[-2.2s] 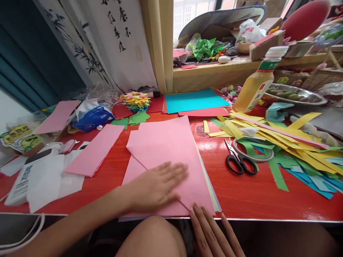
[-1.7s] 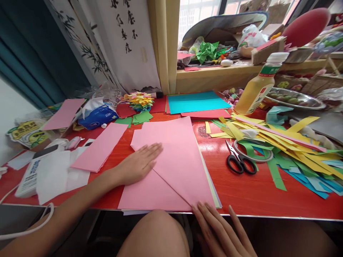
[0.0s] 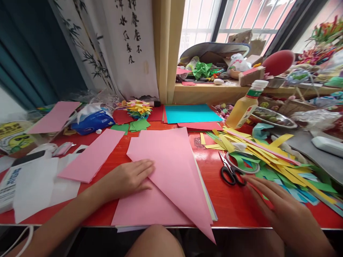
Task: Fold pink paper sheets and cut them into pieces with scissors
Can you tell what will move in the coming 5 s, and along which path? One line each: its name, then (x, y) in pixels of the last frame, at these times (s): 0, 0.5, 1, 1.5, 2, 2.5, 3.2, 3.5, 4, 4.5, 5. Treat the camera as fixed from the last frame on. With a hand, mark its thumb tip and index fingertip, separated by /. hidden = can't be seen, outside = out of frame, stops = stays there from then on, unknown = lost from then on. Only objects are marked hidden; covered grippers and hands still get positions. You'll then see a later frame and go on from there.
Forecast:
folded pink paper sheet: (170, 168) (169, 161) (138, 162) (158, 142) (163, 135) (160, 135) (153, 141) (155, 143) stops
black-handled scissors: (229, 170) (228, 170) (221, 180) (209, 178) (191, 176) (173, 180) (172, 180) (173, 179) (167, 177) stops
left hand: (149, 185)/(155, 169) (153, 180)/(162, 178) (120, 149)/(126, 153) (136, 140)/(142, 138) (147, 128)/(149, 124) (144, 124)/(144, 127) (139, 132)/(139, 133) (141, 136)/(138, 135) (143, 137)/(137, 136) (142, 137)/(137, 137) (137, 133)/(136, 135)
right hand: (251, 196)/(243, 181) (231, 174)/(231, 171) (229, 185)/(223, 176) (219, 180)/(207, 171) (214, 175)/(199, 162) (178, 153)/(178, 144) (178, 181)/(178, 181) (175, 181)/(179, 182) (177, 182)/(172, 181) (176, 171)/(180, 170) (175, 180)/(168, 171)

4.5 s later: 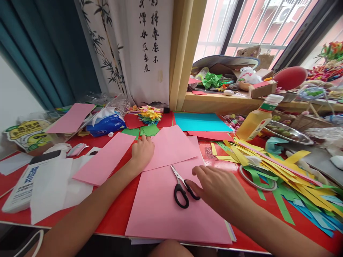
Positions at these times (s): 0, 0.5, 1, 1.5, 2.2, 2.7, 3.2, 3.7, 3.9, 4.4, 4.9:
folded pink paper sheet: (167, 148) (167, 147) (167, 131) (176, 114) (186, 109) (188, 106) (189, 104) (194, 113) (194, 113) (194, 115) (197, 119)
black-handled scissors: (182, 187) (182, 185) (193, 166) (198, 177) (205, 176) (204, 176) (203, 177) (206, 179) (205, 178) (205, 177) (207, 176)
left hand: (153, 142)/(148, 142) (149, 139)/(147, 140) (143, 123)/(145, 126) (142, 115)/(143, 121) (146, 117)/(148, 122) (145, 116)/(147, 123) (144, 116)/(147, 123) (151, 121)/(152, 127) (152, 121)/(152, 127) (152, 121)/(153, 127) (156, 124)/(156, 130)
right hand: (191, 181)/(195, 181) (190, 192)/(182, 181) (194, 175)/(188, 164) (191, 183)/(185, 175) (199, 179)/(188, 173) (196, 179)/(194, 178) (195, 178)/(194, 179) (198, 177)/(192, 176) (198, 177)/(195, 178) (197, 177)/(193, 176) (200, 176)/(197, 179)

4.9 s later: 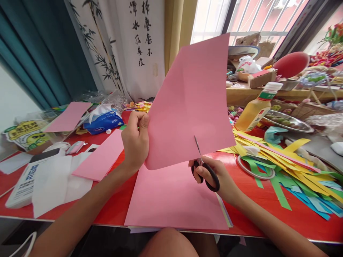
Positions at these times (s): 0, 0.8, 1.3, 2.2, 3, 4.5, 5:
folded pink paper sheet: (190, 109) (193, 111) (192, 112) (181, 119) (192, 123) stops
black-handled scissors: (203, 166) (203, 166) (202, 165) (218, 162) (209, 161) stops
left hand: (148, 116)/(149, 122) (150, 117)/(151, 124) (150, 117)/(151, 125) (149, 116)/(150, 122) (158, 120)/(158, 126) stops
right hand: (195, 166)/(193, 170) (195, 165)/(201, 177) (194, 164)/(195, 173) (217, 158)/(202, 172) (201, 158)/(203, 178) (196, 158)/(205, 178) (196, 159)/(204, 178)

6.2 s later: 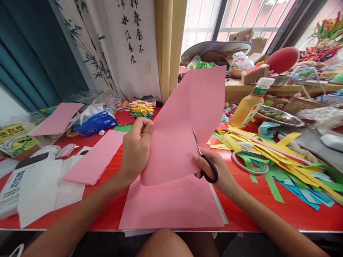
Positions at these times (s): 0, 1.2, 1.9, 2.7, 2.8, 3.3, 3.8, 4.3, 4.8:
folded pink paper sheet: (183, 128) (185, 139) (185, 145) (189, 151) (188, 151) (187, 154) (186, 157) (184, 176) (168, 176)
black-handled scissors: (203, 157) (205, 155) (210, 154) (216, 148) (215, 148) (217, 145) (223, 145) (227, 146) (200, 145)
left hand: (154, 124)/(155, 131) (158, 127)/(158, 136) (161, 131)/(161, 140) (164, 133)/(163, 143) (164, 133)/(163, 142) (163, 132)/(162, 143) (161, 130)/(161, 141) (176, 136)/(172, 146) (183, 120)/(180, 124)
right hand: (190, 157)/(201, 170) (193, 154)/(208, 166) (196, 152)/(212, 166) (199, 148)/(216, 161) (198, 148)/(215, 161) (197, 146)/(216, 156) (202, 143)/(223, 157) (202, 138)/(217, 153) (184, 144)/(199, 154)

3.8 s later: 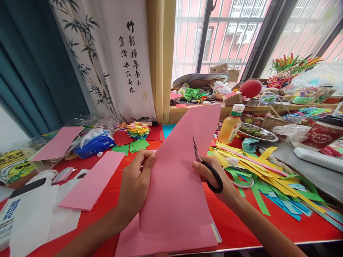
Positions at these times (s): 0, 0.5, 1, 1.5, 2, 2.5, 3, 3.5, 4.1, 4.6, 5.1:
folded pink paper sheet: (177, 177) (175, 195) (163, 195) (162, 200) (161, 201) (159, 204) (160, 206) (160, 206) (160, 206) (155, 199) (157, 204)
black-handled scissors: (204, 166) (208, 166) (188, 165) (186, 167) (184, 167) (183, 168) (182, 168) (183, 165) (184, 162) (183, 164) (183, 165)
pink paper offcut strip: hidden hidden hidden hidden hidden hidden hidden hidden (180, 150) (174, 159) (174, 159)
left hand: (156, 155)/(156, 164) (167, 160)/(165, 168) (173, 146)/(172, 148) (172, 149)/(171, 151) (169, 145)/(170, 153) (170, 147)/(168, 156) (172, 148)/(170, 158) (175, 154)/(168, 164) (173, 153)/(170, 162) (164, 150)/(163, 153) (168, 155)/(167, 154)
right hand: (187, 165)/(205, 175) (188, 160)/(202, 172) (175, 165)/(189, 173) (173, 167)/(188, 174) (172, 168)/(187, 175) (171, 170)/(187, 178) (171, 170)/(187, 177) (171, 167)/(186, 174) (176, 160)/(182, 172) (177, 169)/(175, 164) (179, 172)/(174, 164)

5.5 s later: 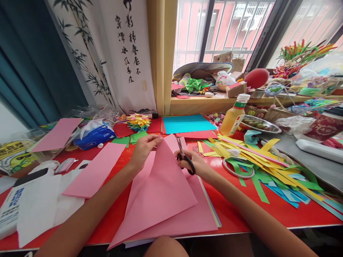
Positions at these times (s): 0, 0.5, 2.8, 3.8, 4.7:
folded pink paper sheet: (160, 193) (143, 198) (147, 199) (137, 181) (158, 191)
black-handled scissors: (184, 157) (213, 152) (211, 158) stops
left hand: (164, 138)/(164, 141) (157, 149)/(156, 152) (118, 255)/(138, 240) (91, 211)/(90, 205) (139, 183)/(143, 183)
right hand: (179, 164)/(174, 158) (215, 150)/(216, 147) (185, 155)/(189, 161) (174, 165)/(170, 165) (178, 166)/(173, 165)

